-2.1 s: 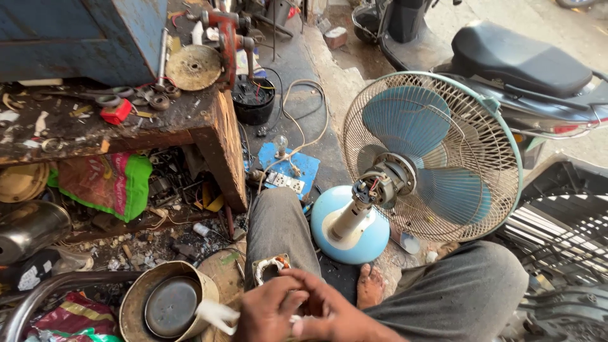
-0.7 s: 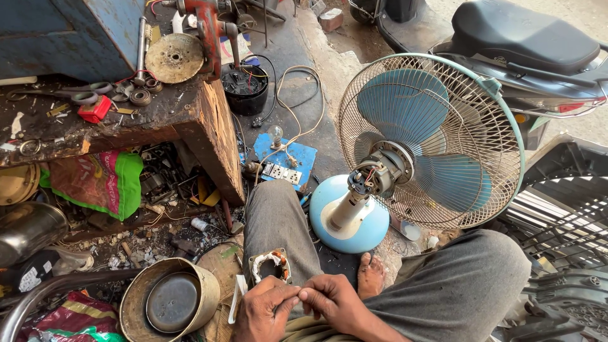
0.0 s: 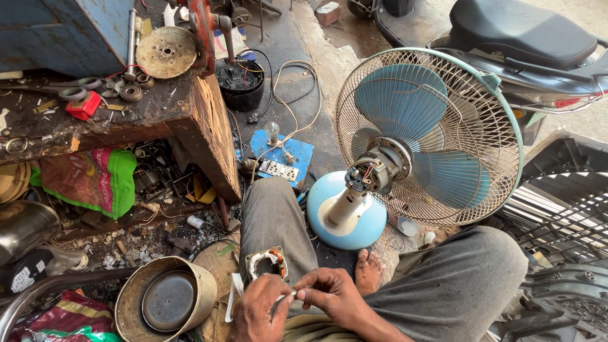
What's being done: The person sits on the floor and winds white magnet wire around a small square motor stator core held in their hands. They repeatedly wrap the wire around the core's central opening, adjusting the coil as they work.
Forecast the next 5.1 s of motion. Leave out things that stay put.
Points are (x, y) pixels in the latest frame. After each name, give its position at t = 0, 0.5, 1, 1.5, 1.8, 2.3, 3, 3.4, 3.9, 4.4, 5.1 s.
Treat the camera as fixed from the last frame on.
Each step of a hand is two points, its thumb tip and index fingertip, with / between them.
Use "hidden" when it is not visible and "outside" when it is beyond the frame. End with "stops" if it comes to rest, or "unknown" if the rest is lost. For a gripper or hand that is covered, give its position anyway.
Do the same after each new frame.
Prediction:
square motor stator core: (267, 265) (267, 265) (255, 269) (260, 270) (262, 270) (257, 268) (253, 269) (251, 271) (252, 270) (251, 266) (247, 263)
white binding strip: (235, 294) (232, 293) (259, 291) (266, 288) (265, 288) (264, 286) (243, 289) (239, 284) (240, 282) (237, 268) (226, 257)
left hand: (290, 297)/(290, 291) (286, 297)/(288, 288) (248, 282)/(247, 277) (258, 281)/(258, 282) (256, 281)/(258, 282) (251, 279)/(258, 271) (245, 287)/(237, 257) (274, 326)/(255, 313) (275, 308)/(261, 303) (258, 278)/(243, 283) (247, 267)/(236, 268)
right hand: (300, 294)/(297, 291) (299, 290)/(310, 289) (287, 291)/(288, 278) (275, 292)/(281, 280) (273, 293)/(279, 285) (282, 293)/(280, 284) (282, 304)/(267, 295) (271, 298)/(272, 289) (277, 298)/(267, 288) (273, 282)/(273, 270) (266, 281)/(256, 274)

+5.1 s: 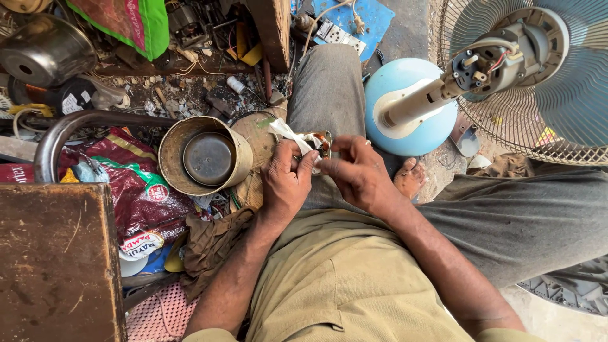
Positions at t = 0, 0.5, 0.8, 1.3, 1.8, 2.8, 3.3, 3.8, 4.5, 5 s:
white binding strip: (293, 137) (307, 149) (312, 153) (404, 175) (374, 178) hidden hidden (427, 192) (331, 184) (362, 187)
left hand: (314, 153)/(301, 151) (328, 178)/(325, 167) (329, 174)/(325, 161) (334, 171)/(334, 158) (331, 166)/(328, 156) unknown
right hand: (331, 172)/(323, 162) (345, 174)/(337, 156) (364, 184)/(364, 170) (504, 212)/(520, 176) (381, 163)/(373, 184) unknown

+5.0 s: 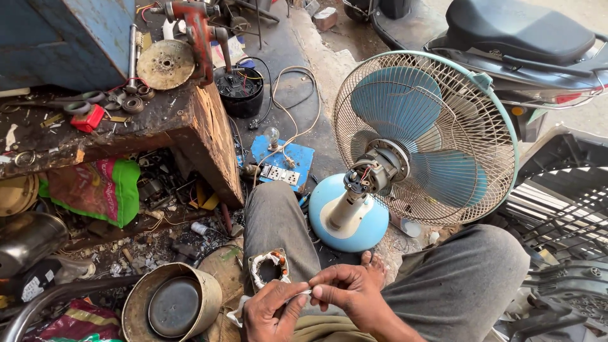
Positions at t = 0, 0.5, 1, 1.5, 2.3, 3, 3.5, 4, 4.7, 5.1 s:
white binding strip: (304, 294) (243, 308) (232, 315) (268, 283) (278, 291) (274, 283) (271, 284) (270, 281) (278, 284) (268, 288)
left hand: (302, 296)/(302, 282) (297, 305)/(310, 302) (296, 306)/(298, 295) (257, 286)/(257, 281) (267, 280)/(269, 275) (266, 277)/(271, 275) (264, 277)/(267, 266) (266, 276)/(269, 262) (283, 295)/(282, 284) (259, 280)/(259, 275)
right hand: (316, 288)/(311, 283) (310, 310)/(307, 296) (307, 301)/(315, 299) (293, 291)/(298, 285) (288, 294)/(295, 298) (284, 284)/(283, 275) (314, 281)/(314, 274) (288, 289)/(289, 271) (290, 293)/(294, 297) (284, 294)/(294, 300)

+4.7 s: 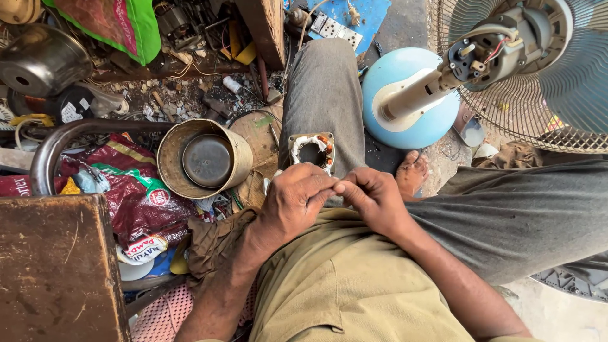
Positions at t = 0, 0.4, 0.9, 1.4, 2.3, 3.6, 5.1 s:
square motor stator core: (312, 152) (312, 152) (319, 156) (324, 155) (321, 155) (312, 160) (319, 157)
white binding strip: (328, 176) (315, 177) (321, 184) (325, 180) (331, 171) (289, 147) (314, 148)
left hand: (334, 191)/(335, 180) (306, 166)/(307, 161) (318, 165)/(318, 167) (324, 166)/(332, 159) (334, 190)/(325, 181) (259, 129)/(242, 92) (325, 198)/(317, 192)
right hand: (338, 187)/(341, 191) (328, 184)/(337, 191) (329, 187)/(329, 198) (339, 178)/(343, 173) (355, 187)/(342, 175) (330, 181)/(334, 172) (337, 188)/(331, 181)

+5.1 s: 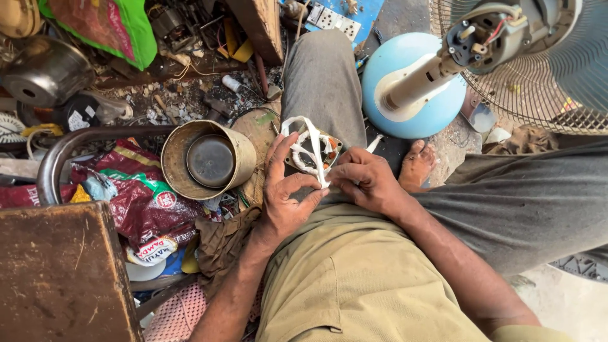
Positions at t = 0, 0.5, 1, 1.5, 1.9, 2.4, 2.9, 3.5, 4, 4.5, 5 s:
square motor stator core: (315, 152) (311, 148) (308, 147) (311, 141) (312, 140) (310, 143) (315, 143) (309, 137) (312, 141) stops
white binding strip: (312, 143) (306, 127) (291, 129) (297, 134) (486, 187) (518, 201) (472, 200) (438, 209) (319, 184) (348, 199) (355, 186)
left hand: (325, 193)/(317, 187) (317, 158)/(307, 156) (320, 180)/(323, 167) (322, 167)/(323, 154) (323, 165)/(324, 151) (326, 165)/(324, 154) (330, 166)/(328, 158) (293, 162)/(306, 146) (335, 204)/(341, 183) (324, 197)/(327, 186) (331, 185)/(326, 182)
right hand: (338, 182)/(331, 175) (333, 167)/(334, 159) (335, 168)/(328, 157) (379, 185)/(386, 182) outside (363, 199)/(380, 201) (358, 166)/(367, 193) (339, 202)/(344, 213) (394, 243)/(384, 237) (393, 205)/(389, 202) (392, 182)/(386, 180)

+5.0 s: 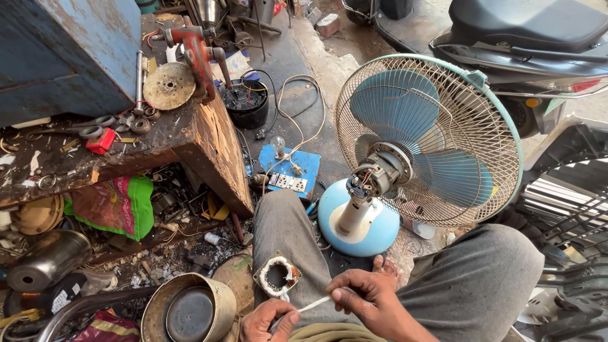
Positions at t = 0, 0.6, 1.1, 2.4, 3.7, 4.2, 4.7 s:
white binding strip: (313, 305) (285, 297) (304, 310) (311, 299) (265, 317) (264, 320) (257, 325)
left hand: (294, 310)/(290, 309) (312, 313)/(308, 287) (310, 306)/(311, 294) (308, 305)/(307, 294) (260, 283)/(258, 276) (256, 284)/(254, 278) (250, 282)/(255, 276)
right hand: (336, 293)/(334, 293) (314, 307)/(315, 307) (321, 299)/(318, 299) (316, 296)/(316, 296) (296, 282)/(291, 260) (290, 271)/(281, 268) (300, 298)/(303, 298)

